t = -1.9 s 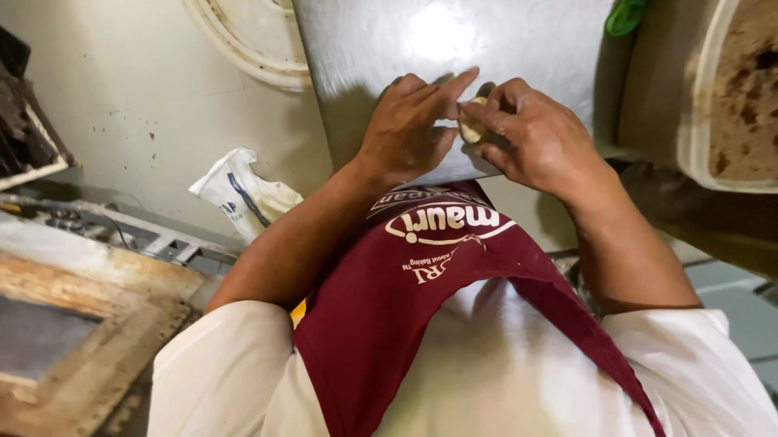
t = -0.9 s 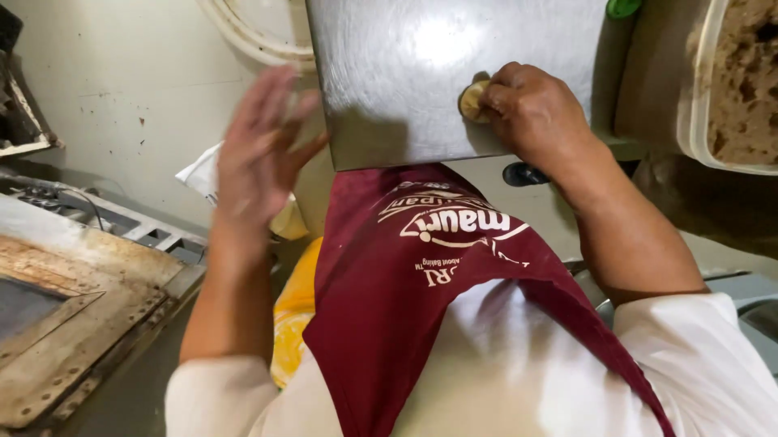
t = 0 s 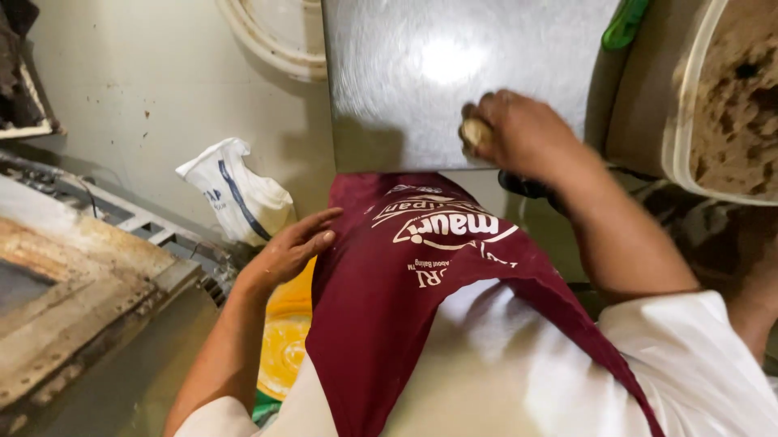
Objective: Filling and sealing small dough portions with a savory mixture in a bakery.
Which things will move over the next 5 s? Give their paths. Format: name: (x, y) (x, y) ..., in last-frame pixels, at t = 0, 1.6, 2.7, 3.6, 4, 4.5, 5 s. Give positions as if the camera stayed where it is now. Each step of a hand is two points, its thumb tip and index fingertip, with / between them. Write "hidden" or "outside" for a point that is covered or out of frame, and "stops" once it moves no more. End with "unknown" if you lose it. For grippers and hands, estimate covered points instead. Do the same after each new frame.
small dough portion: hidden outside (461, 96) (451, 116) (481, 120) (417, 101) (542, 109)
metal spoon: hidden (771, 132) hidden (770, 133) (747, 133) (693, 119) (706, 155)
right hand: (472, 153)/(473, 121) outside (545, 44)/(510, 38) (772, 170)/(773, 157) outside (769, 178)/(760, 155) (761, 218)/(763, 203)

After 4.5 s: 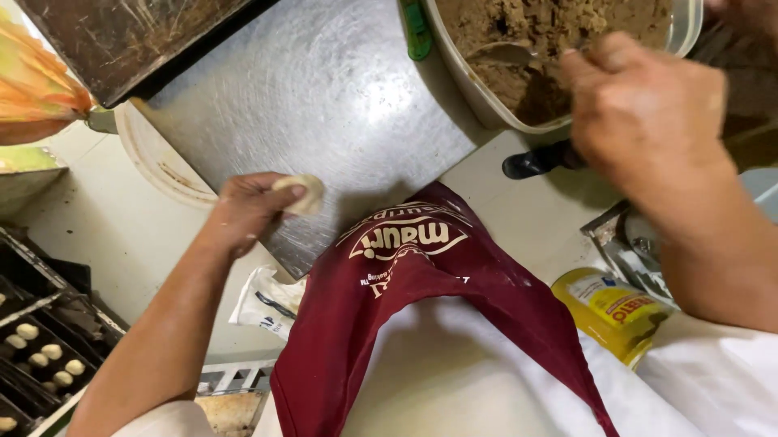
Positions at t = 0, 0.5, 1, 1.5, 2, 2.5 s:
small dough portion: (299, 193) (366, 151) (495, 84) (400, 168) (366, 176) (369, 160)
metal spoon: (517, 55) (553, 72) (558, 68) (564, 42) stops
left hand: (301, 191)/(306, 190) (366, 161)/(370, 134) (491, 107)/(501, 61) (387, 199)/(391, 158) (328, 195)/(340, 184) (368, 186)/(348, 148)
right hand: (589, 73)/(569, 59) (620, 103)/(609, 91) (634, 104)/(625, 82) (437, 136)/(435, 135) (386, 155)/(388, 147) (374, 167)/(365, 155)

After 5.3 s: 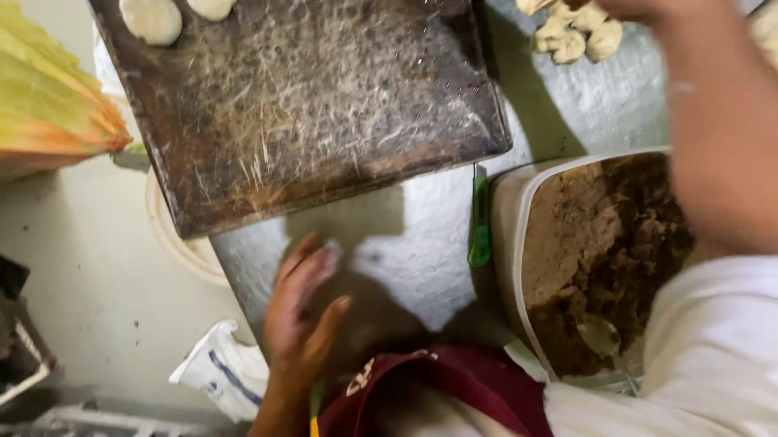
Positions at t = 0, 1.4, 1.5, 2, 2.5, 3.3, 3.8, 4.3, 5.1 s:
small dough portion: hidden (380, 368) (390, 343) (389, 355) (331, 359) (481, 364) (543, 381) (406, 418) (404, 355)
metal spoon: (599, 336) (599, 336) (599, 336) (576, 324) (607, 334) (599, 353) (583, 350) (565, 342) (565, 342)
left hand: (347, 302)/(320, 251) (388, 393)/(386, 350) (382, 352)/(369, 318) (385, 349)/(382, 338) (318, 361)/(335, 354) (466, 387)/(466, 334) (518, 400)/(539, 356) outside/(409, 399) (405, 379)/(406, 336)

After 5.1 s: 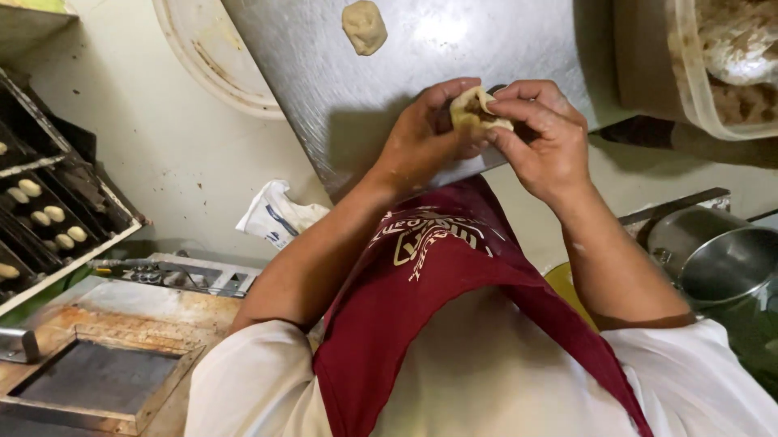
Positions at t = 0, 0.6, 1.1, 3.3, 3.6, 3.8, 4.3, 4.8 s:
small dough portion: (478, 112) (499, 102) (485, 103) hidden hidden hidden hidden hidden
small dough portion: (363, 27) (363, 27) (363, 27) (363, 27) (363, 27) (354, 17) (366, 35) (420, 83)
left hand: (479, 133)/(480, 90) (489, 106)/(479, 112) (474, 100)/(481, 76) (397, 114)/(406, 102) (392, 97)/(396, 86) (375, 109)/(386, 95) (345, 146)/(347, 129) (464, 145)/(450, 92)
right hand: (489, 126)/(490, 104) (506, 110)/(501, 88) (500, 108)/(495, 56) unknown

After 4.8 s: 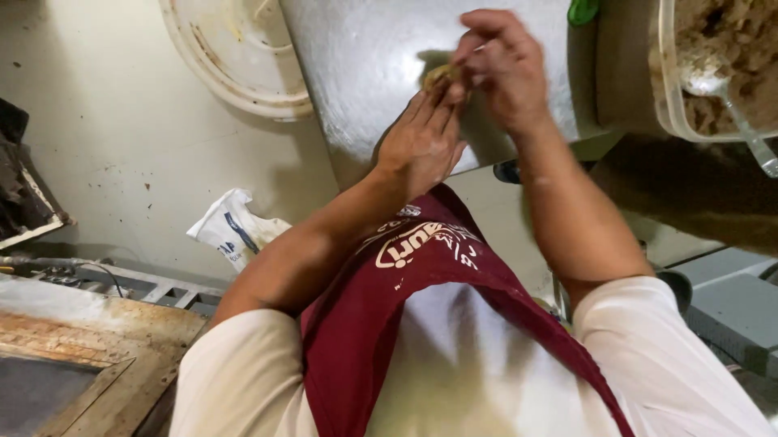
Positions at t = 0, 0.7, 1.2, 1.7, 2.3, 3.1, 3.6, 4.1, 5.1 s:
small dough portion: (440, 79) (441, 96) (392, 77) (330, 108) (507, 73) (678, 66) (554, 125) (532, 116) (502, 115)
metal spoon: (704, 74) (703, 80) (736, 53) outside (680, 46) (730, 84) (725, 55) stops
left hand: (469, 143)/(463, 93) (432, 104)/(425, 85) (389, 96)/(379, 95) (332, 104)/(341, 92) (518, 75)/(518, 51) (654, 87)/(683, 32) (519, 146)/(538, 107) (528, 131)/(535, 91) (452, 86)/(451, 107)
right hand: (484, 48)/(465, 22) (754, 125)/(759, 118) (775, 127)/outside outside (731, 115)/(727, 62) (775, 139)/outside (624, 106)/(613, 100) (547, 120)/(549, 106) (510, 113)/(509, 67)

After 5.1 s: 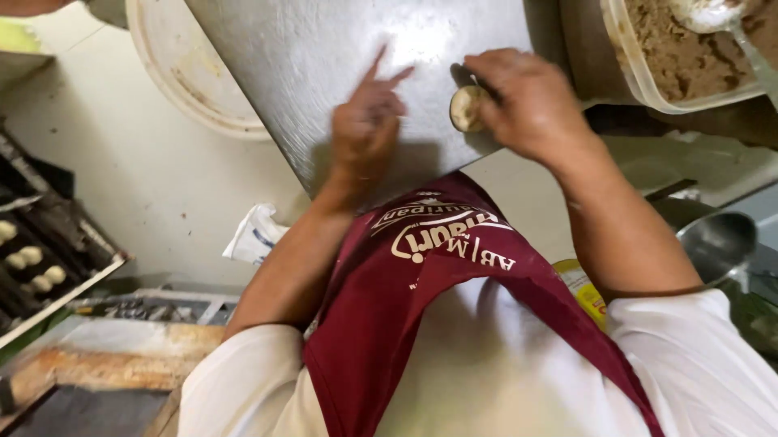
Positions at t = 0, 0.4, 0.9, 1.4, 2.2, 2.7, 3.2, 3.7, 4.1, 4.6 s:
small dough portion: (468, 108) (448, 62) outside outside outside outside hidden hidden hidden hidden
plastic tub of brown filling: (687, 42) (687, 42) (687, 42) (687, 42) (687, 42) (687, 42) (687, 42) (687, 42) outside outside
bunch of dough pieces: hidden outside outside outside outside outside outside (390, 47) stops
left hand: (399, 99)/(405, 118) (333, 81)/(339, 46) (310, 78)/(319, 52) (328, 14)/outside outside outside unknown
right hand: (477, 104)/(465, 57) (459, 73)/(460, 45) outside outside outside outside unknown

